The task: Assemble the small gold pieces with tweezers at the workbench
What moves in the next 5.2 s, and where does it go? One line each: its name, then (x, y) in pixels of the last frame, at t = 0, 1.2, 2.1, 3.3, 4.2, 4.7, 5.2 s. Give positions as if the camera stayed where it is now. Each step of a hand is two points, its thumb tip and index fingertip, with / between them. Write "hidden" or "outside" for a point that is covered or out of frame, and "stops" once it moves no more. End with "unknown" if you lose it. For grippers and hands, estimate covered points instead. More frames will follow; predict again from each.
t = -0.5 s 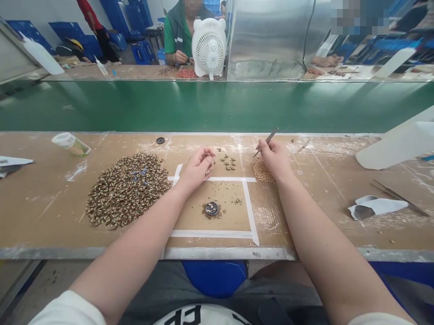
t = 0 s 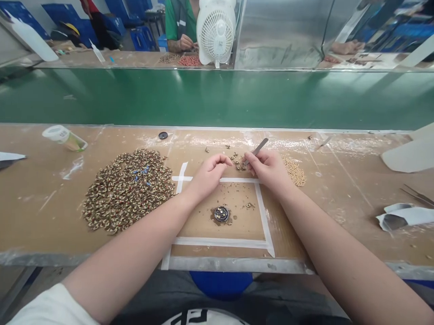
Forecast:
metal tweezers: (256, 152) (257, 153) (263, 150) (266, 161) (265, 156) (265, 153) (271, 156)
left hand: (226, 166)/(231, 166) (236, 158)/(234, 169) (238, 160)/(232, 172) (237, 163)/(231, 174) (237, 160)/(230, 172) stops
right hand: (245, 151)/(244, 163) (258, 144)/(246, 155) (261, 142)/(248, 155) (251, 158)/(248, 176) (253, 153)/(243, 165) (258, 149)/(246, 159) (258, 153)/(247, 163)

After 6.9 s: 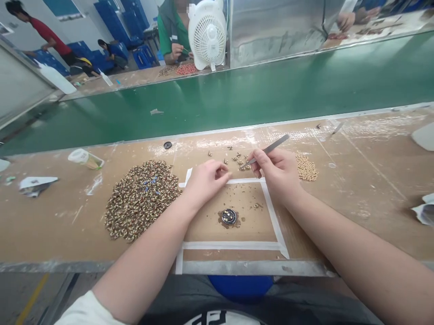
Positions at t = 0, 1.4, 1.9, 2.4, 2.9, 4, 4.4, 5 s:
metal tweezers: (265, 151) (263, 152) (263, 151) (259, 152) (258, 153) (287, 132) (286, 135) (255, 155)
small gold piece: hidden (240, 167) (241, 172) (242, 175) (243, 176) (211, 160) hidden hidden
left hand: (228, 173)/(228, 173) (240, 169)/(242, 165) (241, 173)/(234, 168) (241, 177)/(230, 175) (241, 178)/(228, 177) (211, 165)/(206, 166) (223, 173)/(222, 173) (223, 174)/(224, 175)
right hand: (254, 150)/(249, 164) (259, 144)/(255, 158) (257, 145)/(253, 161) (249, 150)/(251, 165) (247, 151)/(251, 166) (275, 128)/(270, 136) (275, 133)/(281, 144) (245, 153)/(251, 156)

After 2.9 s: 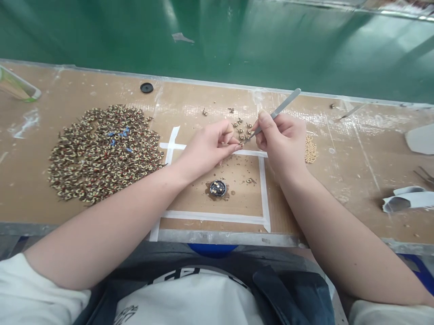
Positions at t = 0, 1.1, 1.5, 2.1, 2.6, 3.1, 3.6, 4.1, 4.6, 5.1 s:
metal tweezers: (271, 116) (317, 94) (305, 102) (264, 120) (259, 118) (267, 134) (269, 117) (290, 120) stops
small gold piece: (241, 144) (204, 117) hidden hidden hidden hidden hidden hidden hidden hidden
small gold piece: hidden hidden hidden hidden (228, 135) (229, 125) (232, 126) (235, 127) (239, 127) (240, 135)
left hand: (238, 147)/(223, 144) (203, 125)/(197, 124) (216, 138)/(215, 139) (216, 140)/(216, 142) (233, 139)/(228, 141) (235, 122)/(220, 125) (238, 125)/(223, 124) (235, 128)/(232, 127) (238, 129)/(234, 125) (241, 139)/(236, 132)
right hand: (260, 109)/(255, 134) (306, 83)/(289, 98) (295, 96)/(294, 113) (254, 115)/(257, 121) (255, 113)/(260, 120) (249, 132)/(245, 130) (263, 113)/(253, 114) (283, 109)/(272, 123) (300, 100)/(274, 121) (308, 95)/(277, 121)

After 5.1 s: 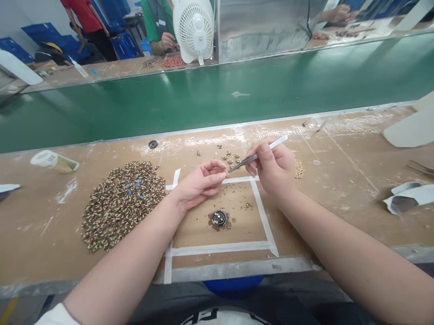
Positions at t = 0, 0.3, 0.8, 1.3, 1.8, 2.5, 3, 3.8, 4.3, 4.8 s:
metal tweezers: (257, 155) (256, 156) (260, 157) (260, 159) (263, 163) (262, 165) (254, 161) (237, 181) (231, 203) (230, 204)
small gold piece: (227, 172) (227, 176) (225, 178) (226, 179) (227, 179) (229, 181) hidden hidden hidden hidden
left hand: (227, 176)/(224, 169) (229, 178)/(222, 171) (230, 178)/(222, 170) (230, 180)/(223, 171) (231, 181)/(224, 174) (230, 183)/(224, 175) (194, 169)/(193, 168) (155, 170)/(158, 168) (230, 160)/(233, 157) (233, 161)/(233, 158)
right hand: (261, 142)/(250, 158) (260, 141)/(250, 159) (262, 145)/(248, 163) (259, 151)/(246, 166) (258, 158)/(248, 171) (253, 162)/(245, 175) (254, 150)/(247, 165) (231, 175)/(230, 190) (221, 212)/(229, 217) (219, 213)/(230, 220)

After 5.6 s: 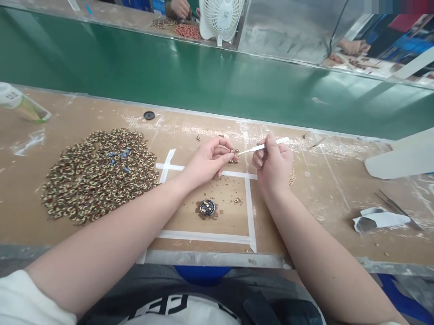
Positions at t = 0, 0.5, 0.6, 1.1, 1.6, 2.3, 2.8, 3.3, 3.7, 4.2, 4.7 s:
metal tweezers: (262, 146) (266, 143) (265, 144) (265, 145) (266, 144) (267, 145) (268, 146) (272, 145) (261, 150) (256, 145) (285, 136)
left hand: (233, 154)/(231, 151) (234, 158)/(229, 152) (234, 158)/(229, 153) (234, 158)/(229, 153) (235, 159)/(227, 153) (237, 158)/(220, 150) (234, 158)/(218, 152) (195, 149)/(189, 140) (172, 143)/(171, 134) (159, 192)/(158, 192) (207, 158)/(200, 158)
right hand: (273, 128)/(260, 146) (274, 127)/(260, 145) (274, 127)/(260, 146) (272, 127)/(259, 146) (272, 130)/(258, 148) (273, 130)/(259, 148) (274, 131)/(258, 150) (285, 130)/(266, 143) (261, 139)/(247, 152) (249, 143)/(244, 156) (282, 128)/(275, 141)

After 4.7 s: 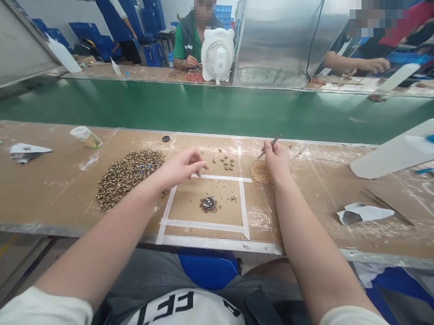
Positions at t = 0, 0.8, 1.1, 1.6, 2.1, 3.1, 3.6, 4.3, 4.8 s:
metal tweezers: (269, 147) (247, 155) (245, 159) (251, 152) (251, 153) (226, 181) (218, 191) (247, 153) (221, 187)
left hand: (206, 164)/(202, 165) (224, 159)/(226, 161) (223, 156)/(223, 164) (223, 156)/(223, 163) (225, 161)/(225, 165) (219, 153)/(221, 148) (220, 153)/(224, 151) (226, 161)/(226, 158) (224, 160)/(222, 160)
right hand: (265, 141)/(262, 152) (242, 154)/(236, 158) (236, 159)/(230, 161) (246, 150)/(237, 154) (244, 150)/(237, 158) (215, 184)/(216, 192) (207, 199)/(210, 205) (248, 144)/(242, 156) (210, 193)/(213, 199)

